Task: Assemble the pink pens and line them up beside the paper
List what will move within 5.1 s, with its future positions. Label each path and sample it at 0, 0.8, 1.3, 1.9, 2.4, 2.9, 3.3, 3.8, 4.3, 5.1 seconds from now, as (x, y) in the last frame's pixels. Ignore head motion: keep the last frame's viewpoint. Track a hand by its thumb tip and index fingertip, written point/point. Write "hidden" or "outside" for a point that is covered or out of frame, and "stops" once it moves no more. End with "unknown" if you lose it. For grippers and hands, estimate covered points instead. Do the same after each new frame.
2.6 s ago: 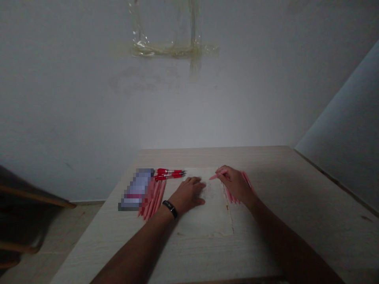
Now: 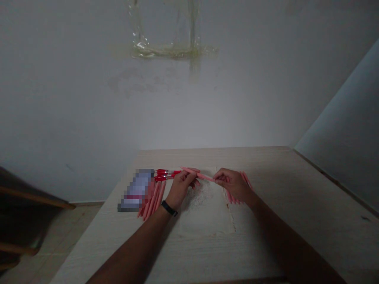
pink pen: (201, 176) (202, 177) (204, 182) (215, 180) (249, 172) (259, 185) (260, 186) (256, 186) stops
left hand: (196, 172)/(200, 172) (198, 173)/(201, 174) (204, 179)/(206, 182) (205, 181)/(205, 179) (204, 186)/(206, 185) stops

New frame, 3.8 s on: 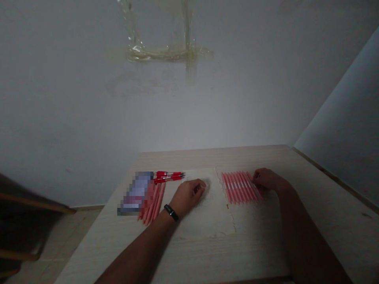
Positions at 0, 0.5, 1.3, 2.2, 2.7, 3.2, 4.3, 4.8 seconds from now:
pink pen barrel: (160, 201) (160, 201) (160, 201) hidden hidden (169, 207) (195, 185) (195, 180)
left hand: (204, 190)/(206, 188) (204, 190)/(206, 188) (203, 190)/(205, 188) (184, 186)/(181, 182) (164, 186)/(164, 182) (173, 187)/(175, 186) (196, 185)/(196, 184) (196, 181)/(196, 180)
right hand: (255, 182)/(255, 185) (253, 181)/(253, 183) (253, 180)/(255, 185) (213, 187)/(222, 192) (212, 188)/(221, 193) (211, 189)/(221, 193) (210, 183)/(213, 187) (204, 180)/(209, 182)

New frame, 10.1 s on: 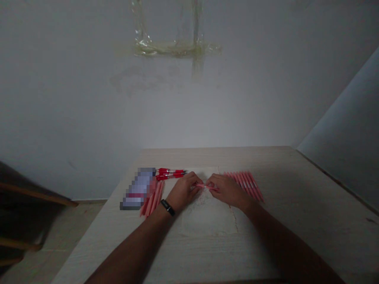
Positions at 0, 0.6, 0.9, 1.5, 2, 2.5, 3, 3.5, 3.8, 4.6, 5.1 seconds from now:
pink pen barrel: (198, 185) (192, 181) (193, 181) (194, 183) hidden hidden hidden hidden hidden hidden hidden
pink pen half: hidden (217, 183) (217, 183) (217, 184) (214, 189) (212, 184) (211, 185) (219, 178) (222, 175) (218, 183) (220, 182)
white pen refill: hidden (208, 179) (209, 178) (208, 179) (206, 186) (205, 187) (205, 187) (207, 182) stops
left hand: (200, 187)/(202, 187) (197, 181)/(198, 179) (197, 183)/(197, 179) (198, 186)/(197, 181) (202, 186)/(205, 183) (202, 190)/(205, 188) (202, 189)/(204, 189) (197, 188)/(199, 188) stops
right hand: (212, 190)/(208, 187) (219, 187)/(212, 183) (219, 186)/(212, 182) (218, 187)/(211, 183) (215, 191)/(207, 188) (212, 187)/(209, 187) (212, 187)/(208, 187) (218, 179)/(215, 179) (221, 177)/(218, 177) (215, 185)/(214, 183) (215, 183)/(212, 180)

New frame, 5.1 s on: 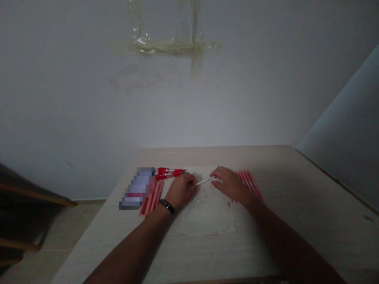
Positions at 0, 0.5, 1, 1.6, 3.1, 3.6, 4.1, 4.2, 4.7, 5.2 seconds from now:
pink pen half: (219, 181) (218, 182) (218, 184) (218, 185) (214, 186) (214, 186) (214, 186) (214, 186) (214, 186) (205, 184)
white pen refill: (204, 181) (204, 184) (205, 186) (203, 181) (207, 183) (207, 191) (208, 196) stops
left hand: (193, 187)/(196, 187) (195, 188)/(199, 188) (196, 188)/(199, 189) (194, 186)/(197, 186) (195, 188)/(198, 189) (199, 190)/(203, 191) (196, 188)/(195, 184) (196, 189)/(195, 185) (198, 186)/(195, 184) (205, 187)/(203, 185)
right hand: (214, 182)/(212, 179) (214, 182)/(214, 184) (215, 185)/(214, 186) (217, 186)/(217, 187) (218, 182)/(216, 180) (213, 191)/(212, 191) (222, 196)/(218, 196) (223, 196)/(218, 196) (217, 189)/(220, 191) (206, 185)/(206, 182)

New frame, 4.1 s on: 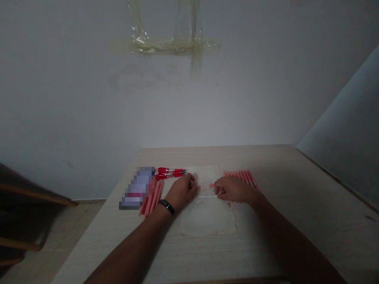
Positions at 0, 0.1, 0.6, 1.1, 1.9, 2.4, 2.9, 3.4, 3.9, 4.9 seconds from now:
pink pen half: (214, 185) (214, 185) (214, 185) (206, 183) (205, 182) (202, 184) stops
left hand: (196, 187)/(195, 184) (196, 188)/(195, 185) (198, 186)/(196, 184) (205, 187)/(203, 185) (202, 187)/(203, 183) (203, 186)/(204, 186) (202, 186)/(201, 185) stops
right hand: (223, 196)/(218, 195) (223, 196)/(219, 195) (217, 188)/(220, 190) (207, 185)/(206, 182) (208, 182)/(210, 180) (206, 186)/(208, 184) (205, 191)/(207, 187) (206, 188)/(208, 186) (211, 183)/(211, 184) (209, 191)/(211, 192)

